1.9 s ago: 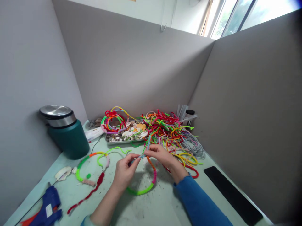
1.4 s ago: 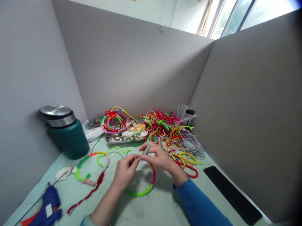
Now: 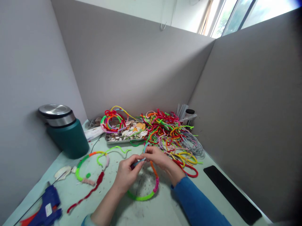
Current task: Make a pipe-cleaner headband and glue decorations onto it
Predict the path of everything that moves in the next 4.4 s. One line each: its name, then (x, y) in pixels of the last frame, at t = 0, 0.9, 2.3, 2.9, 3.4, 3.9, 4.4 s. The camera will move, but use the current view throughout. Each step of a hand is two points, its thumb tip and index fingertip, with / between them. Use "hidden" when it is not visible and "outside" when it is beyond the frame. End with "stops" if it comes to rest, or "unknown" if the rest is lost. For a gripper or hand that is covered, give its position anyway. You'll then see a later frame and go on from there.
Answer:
light blue pipe cleaner: (145, 149) (144, 149) (141, 156) (142, 154) (145, 151) stops
left hand: (143, 162)/(144, 161) (144, 163)/(145, 164) (143, 162)/(145, 158) (141, 157)/(142, 159) (139, 156)/(140, 158) (141, 158)/(142, 160) (144, 162)/(146, 165)
right hand: (141, 156)/(145, 158) (141, 155)/(144, 158) (139, 157)/(142, 158) (141, 154)/(144, 157) (144, 151)/(146, 154) (141, 151)/(144, 155) (140, 152)/(145, 155)

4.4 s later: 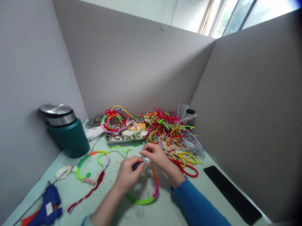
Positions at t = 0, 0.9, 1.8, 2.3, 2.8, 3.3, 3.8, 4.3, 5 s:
multicolored pipe-cleaner headband: (138, 202) (137, 195) (137, 200) (137, 202) (137, 195) (136, 193) (135, 194) (135, 193) (138, 198)
light blue pipe cleaner: (143, 151) (145, 152) (142, 153) (143, 157) (142, 156) (142, 155) (141, 156) (140, 155) (144, 161)
left hand: (145, 162)/(146, 165) (141, 158)/(141, 157) (145, 163)/(145, 165) (145, 162)/(144, 167) (141, 158)/(142, 157) (140, 157)/(140, 155) (140, 156)/(140, 155) (139, 157)/(140, 156) (144, 162)/(146, 165)
right hand: (141, 152)/(145, 154) (143, 152)/(145, 154) (139, 155)/(145, 157) (141, 153)/(141, 155) (141, 154)/(143, 156) (144, 154)/(144, 156) (142, 157)/(144, 159) (143, 159)/(142, 160) (142, 156)/(144, 156)

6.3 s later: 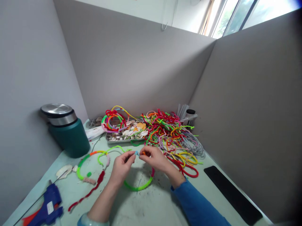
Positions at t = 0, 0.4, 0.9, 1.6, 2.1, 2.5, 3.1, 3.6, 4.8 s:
multicolored pipe-cleaner headband: (134, 189) (135, 192) (135, 200) (136, 198) (135, 197) (135, 198) (136, 196) stops
light blue pipe cleaner: (137, 153) (136, 153) (139, 158) (143, 156) (140, 156) stops
left hand: (136, 156)/(137, 154) (136, 154)/(137, 153) (140, 160)/(142, 162) (140, 160)/(142, 156) (140, 159)/(139, 158) (139, 156)/(137, 158) (139, 158)/(140, 155) (138, 159)/(142, 154) (141, 158)/(139, 161)

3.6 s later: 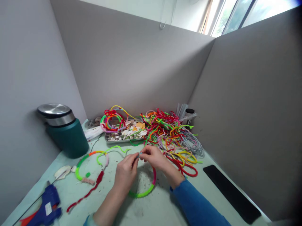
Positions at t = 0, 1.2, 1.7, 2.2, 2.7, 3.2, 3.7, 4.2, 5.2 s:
multicolored pipe-cleaner headband: (135, 195) (136, 195) (133, 189) (125, 154) (131, 152) (132, 149) (134, 155) (135, 156) (136, 158)
light blue pipe cleaner: (140, 154) (139, 155) (139, 155) (150, 163) (150, 174) (147, 177) (149, 186) (149, 189) (149, 194)
lime green pipe cleaner: (113, 148) (113, 148) (113, 148) (113, 148) (113, 148) (113, 148) (113, 148) (104, 152) (168, 124)
left hand: (137, 159)/(141, 154) (141, 158)/(139, 160) (134, 151)/(135, 156) (129, 150)/(129, 154) (130, 152)/(133, 154) (129, 151)/(132, 156) (134, 154)/(134, 160) unknown
right hand: (141, 156)/(141, 157) (141, 156)/(141, 156) (143, 155)/(141, 157) (141, 150)/(142, 152) (143, 147)/(143, 151) (145, 147)/(146, 152) (144, 147)/(140, 154) (113, 156)/(115, 162) (139, 158)/(136, 158)

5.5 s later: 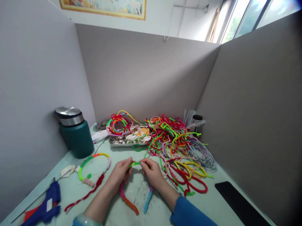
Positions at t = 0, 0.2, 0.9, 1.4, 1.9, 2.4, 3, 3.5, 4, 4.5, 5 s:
multicolored pipe-cleaner headband: (136, 163) (137, 163) (137, 158) (136, 157) (137, 158) (140, 169) stops
light blue pipe cleaner: (148, 203) (148, 202) (147, 188) (145, 175) (145, 195) (150, 206) (151, 207) (151, 209) (149, 213) stops
red pipe cleaner: hidden hidden hidden hidden hidden hidden hidden (183, 140) (141, 160) (134, 165) (140, 162)
left hand: (134, 158)/(135, 168) (137, 162)/(134, 168) (131, 156)/(131, 164) (132, 157)/(134, 160) (135, 158)/(133, 160) (140, 168)/(139, 172) (137, 168)/(138, 171) (135, 168)/(138, 170) (136, 159)/(138, 157) (129, 156)/(132, 154) (126, 154)/(129, 153)
right hand: (141, 163)/(139, 166) (141, 163)/(140, 166) (150, 157)/(145, 158) (149, 156)/(145, 162) (143, 161)/(141, 163) (152, 154)/(151, 148) (164, 147)/(164, 150) (192, 136)/(190, 139) (144, 160)/(142, 163) (142, 164)/(142, 170) (157, 152)/(156, 154)

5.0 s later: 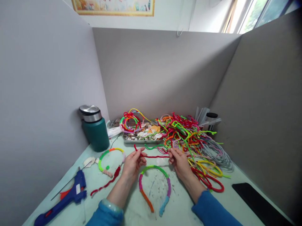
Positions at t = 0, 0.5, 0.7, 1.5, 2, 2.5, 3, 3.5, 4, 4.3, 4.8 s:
red pipe cleaner: (155, 157) (155, 155) (156, 156) (164, 150) (166, 153) (166, 153) (157, 147) (156, 147) (155, 147) (154, 145) (153, 145)
bunch of red, pink and yellow pipe cleaners: (205, 173) (205, 173) (205, 173) (205, 173) (205, 173) (205, 173) (205, 173) (199, 172) (197, 172) (195, 169) (200, 175)
left hand: (141, 149)/(144, 149) (138, 149)/(140, 146) (140, 149)/(141, 147) (152, 158)/(151, 161) (155, 161)/(155, 167) (151, 163)/(153, 163) (147, 159)/(148, 162) (149, 161)/(149, 164) (149, 161)/(148, 164) (148, 158)/(147, 161) (146, 157)/(145, 157)
right hand: (171, 149)/(169, 151) (173, 148)/(172, 151) (173, 148)/(173, 150) (185, 144)/(184, 145) (185, 145)/(184, 146) (188, 143)/(186, 145) (190, 144)/(188, 144) (203, 173)/(202, 174) (204, 164)/(203, 163) (192, 167)/(192, 164) unknown

